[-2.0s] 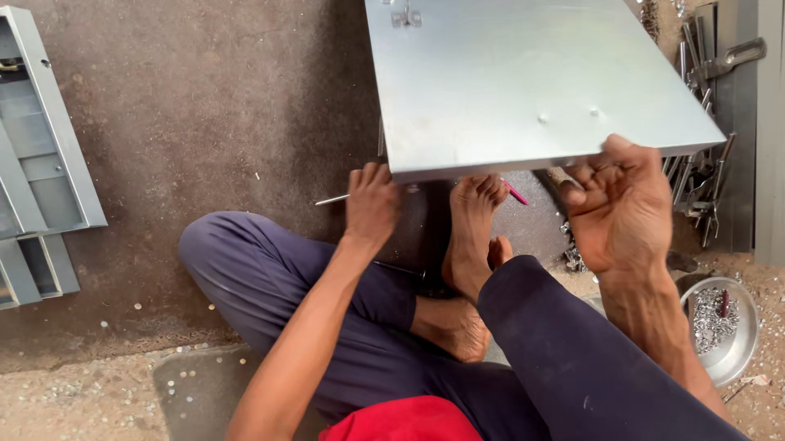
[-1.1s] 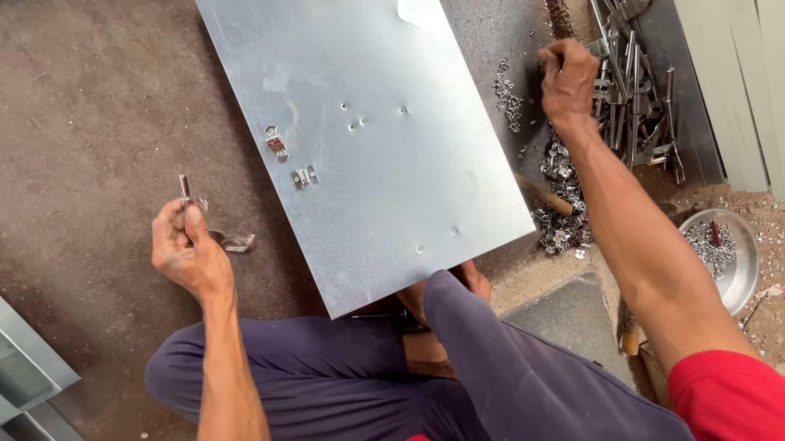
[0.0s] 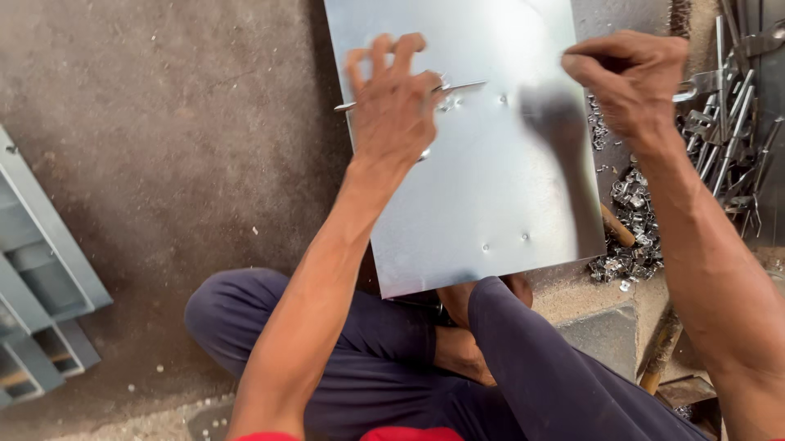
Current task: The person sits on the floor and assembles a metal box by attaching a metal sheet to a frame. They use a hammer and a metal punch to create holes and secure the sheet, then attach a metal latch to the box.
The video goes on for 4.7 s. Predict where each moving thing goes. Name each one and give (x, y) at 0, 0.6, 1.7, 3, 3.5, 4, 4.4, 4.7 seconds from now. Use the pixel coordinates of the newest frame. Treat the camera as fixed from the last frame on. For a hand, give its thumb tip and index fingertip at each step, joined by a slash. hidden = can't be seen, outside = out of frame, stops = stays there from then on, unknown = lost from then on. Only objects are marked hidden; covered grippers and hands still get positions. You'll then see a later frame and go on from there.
galvanized metal door panel: (460, 129) (460, 129) (460, 129) (460, 129) (454, 129) (683, 52) (399, 111) (406, 116)
steel sliding bolt latch: (423, 94) (428, 100) (422, 98) (421, 95) (407, 94) (435, 162) (457, 215) (467, 211)
left hand: (447, 90)/(445, 81) (446, 103)/(440, 93) (444, 100)/(441, 82) (445, 93)/(447, 82) (401, 172)/(390, 125) (684, 288)/outside (386, 249)/(414, 219) (370, 222)/(381, 204)
right hand: (576, 50)/(572, 54) (454, 66)/(456, 52) (454, 50)/(459, 33) (455, 94)/(456, 102) (461, 88)/(455, 67) outside/(777, 50) (469, 146)/(433, 135) (471, 146)/(443, 151)

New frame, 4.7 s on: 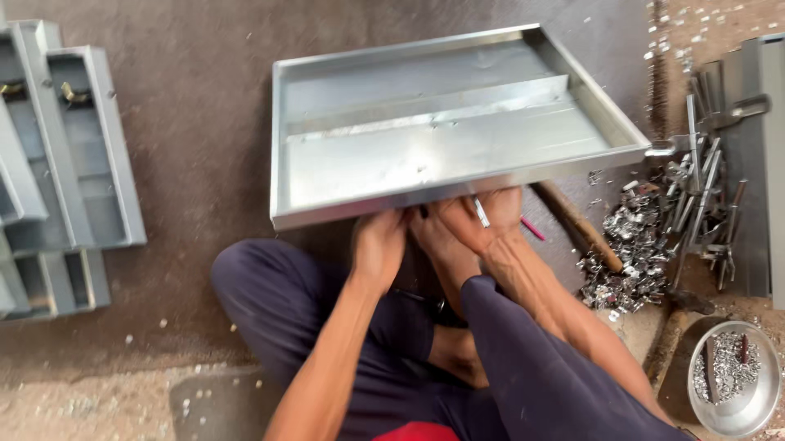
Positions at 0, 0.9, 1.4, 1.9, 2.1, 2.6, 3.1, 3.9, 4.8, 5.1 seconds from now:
galvanized metal door panel: (442, 123) (386, 65) (397, 142) (400, 137) (402, 137) (403, 131) (411, 133) (465, 126) (469, 132) (471, 114)
steel sliding bolt latch: (480, 211) (417, 137) (452, 243) (454, 235) (453, 235) (452, 237) (452, 247) (487, 228) stops
wooden-handled hammer: (577, 224) (577, 224) (579, 219) (551, 238) (509, 176) (492, 180) (575, 148) (588, 142) (699, 265) (746, 265)
left hand: (395, 211)/(406, 198) (355, 84)/(376, 71) (390, 174)/(415, 159) (392, 175)/(417, 161) (393, 172)/(418, 159) (391, 174)/(416, 162) (397, 181)/(424, 170) (476, 245)/(482, 223) (434, 206)/(480, 169) (437, 196)/(480, 168)
right hand: (489, 156)/(466, 157) (428, 125)/(452, 111) (578, 231)/(599, 218) (570, 293)/(570, 278) (528, 236)/(523, 246) (533, 238)/(535, 251) (550, 214)/(565, 220) (558, 209)/(584, 204) (566, 253)/(560, 271) (584, 247)/(574, 260)

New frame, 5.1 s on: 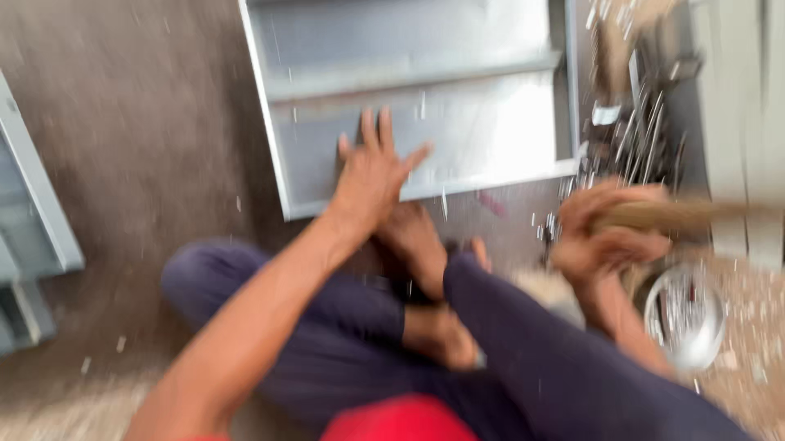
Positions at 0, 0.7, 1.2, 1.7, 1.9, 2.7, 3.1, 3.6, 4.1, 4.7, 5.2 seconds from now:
galvanized metal door panel: (417, 86) outside outside outside outside hidden hidden hidden hidden hidden hidden
steel sliding bolt latch: (444, 200) outside hidden hidden hidden hidden hidden hidden hidden hidden hidden
wooden-handled hammer: (687, 214) (505, 168) (501, 186) stops
rectangular metal anvil block: hidden (393, 88) (393, 88) (393, 88) (393, 88) (406, 161) hidden hidden hidden hidden hidden
mottled galvanized metal panel: hidden hidden hidden hidden hidden (739, 26) (410, 97) (383, 96) stops
left hand: (392, 176)/(432, 141) outside unknown
right hand: (539, 213)/(531, 226) (522, 209)/(536, 208) (411, 137)/(413, 124) (383, 200)/(398, 201) (382, 206)/(381, 192) (408, 170)/(411, 159) (483, 135)/(482, 136) (547, 189)/(555, 181) (595, 242)/(601, 232) (598, 246)/(606, 233) (596, 246)/(595, 231)

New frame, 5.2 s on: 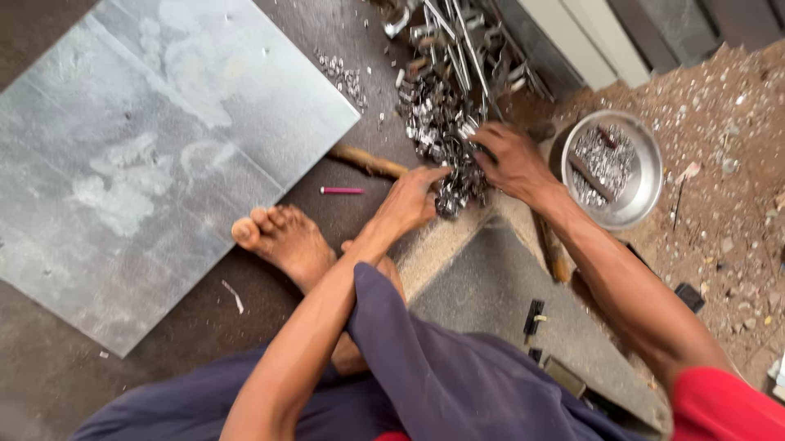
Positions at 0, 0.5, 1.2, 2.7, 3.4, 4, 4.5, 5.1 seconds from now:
wooden-handled hammer: (368, 162) (368, 162) (368, 162) (445, 185) (436, 228) stops
steel sliding bolt latch: hidden hidden hidden hidden hidden hidden (443, 128) (458, 101)
small steel bolt guide bracket: hidden hidden hidden hidden hidden (401, 132) (166, 229) (166, 229)
left hand: (418, 199)/(441, 160) (413, 176)/(419, 153) (364, 198)/(371, 178) (368, 152)/(364, 131) (414, 144)/(423, 125) (399, 145)/(397, 134) (143, 215)/(100, 193) (26, 261)/(16, 263)
right hand: (476, 152)/(468, 138) (491, 129)/(495, 130) (480, 126)/(490, 133) (462, 229)/(457, 216) (455, 169)/(461, 157) (503, 52)/(484, 30) (496, 112)/(461, 96) (311, 232)/(303, 220)

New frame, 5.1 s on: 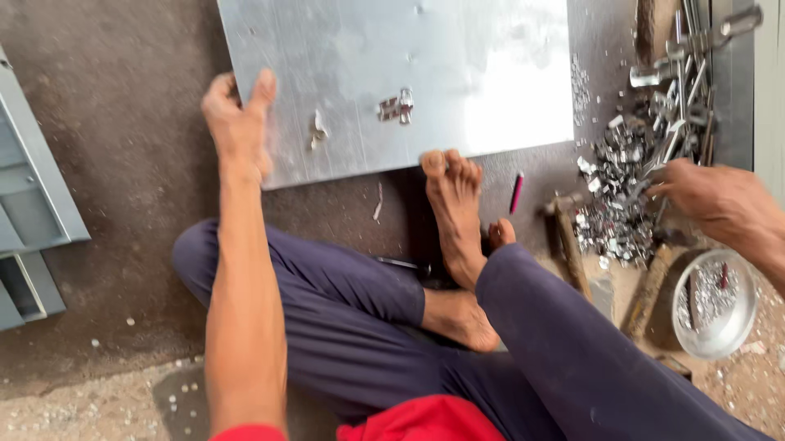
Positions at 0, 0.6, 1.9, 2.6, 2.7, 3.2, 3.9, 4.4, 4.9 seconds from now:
steel sliding bolt latch: (656, 178) (492, 123) (454, 185) (428, 131) (427, 121) (414, 119) (415, 133) stops
small steel bolt guide bracket: (318, 129) (398, 147) (430, 208) (402, 142) (400, 137) (387, 135) (414, 151) stops
small steel bolt guide bracket: (405, 105) (405, 105) (447, 165) (433, 106) (432, 102) (415, 99) (408, 112) (408, 112) (411, 78)
left hand: (275, 72)/(252, 67) (402, 150)/(397, 132) (433, 138)/(451, 109) (430, 182)/(427, 160) (416, 194)/(413, 178) (430, 175)/(430, 163) (407, 163)/(406, 151) (406, 145)/(402, 134) (407, 75)/(388, 59)
right hand: (438, 200)/(438, 185) (495, 167)/(483, 159) (487, 180)/(477, 199) (453, 151)/(433, 140) (452, 145)/(433, 135) (441, 143)/(420, 136) (449, 146)/(429, 121) (451, 142)/(433, 116) (446, 147)/(434, 117)

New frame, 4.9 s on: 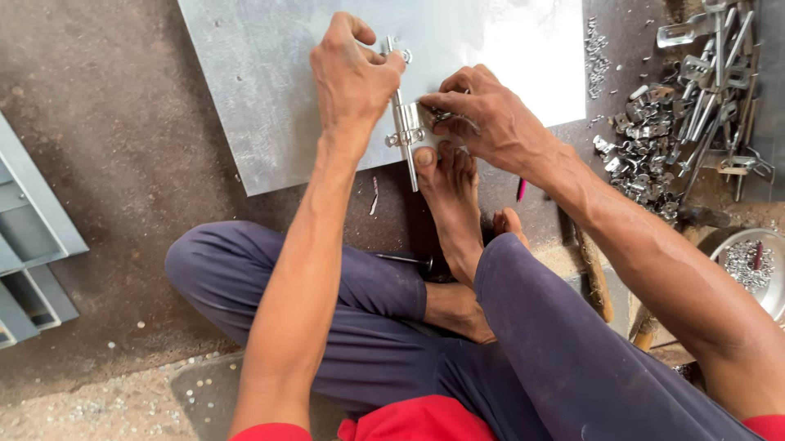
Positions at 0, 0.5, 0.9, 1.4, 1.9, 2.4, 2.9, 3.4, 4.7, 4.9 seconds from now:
pink marker pen: (521, 189) (521, 189) (440, 136) (428, 136) (403, 144) (412, 43) (394, 47) (444, 42) (459, 127) (463, 125)
left hand: (394, 54)/(370, 37) (407, 134)/(383, 33) (407, 125)/(388, 29) (409, 125)/(389, 30) (410, 121)/(390, 28) (408, 125)/(388, 27) (390, 117)/(388, 28) (403, 118)/(389, 25) (442, 134)/(438, 110) (444, 131)/(440, 107)
right hand: (441, 132)/(425, 100) (524, 186)/(535, 165) (446, 141)/(445, 126) (433, 146)/(429, 128) (412, 148)/(402, 136) (418, 41)/(414, 29) (404, 46)/(399, 34) (440, 52)/(433, 41) (463, 132)/(461, 118) (462, 125)/(461, 113)

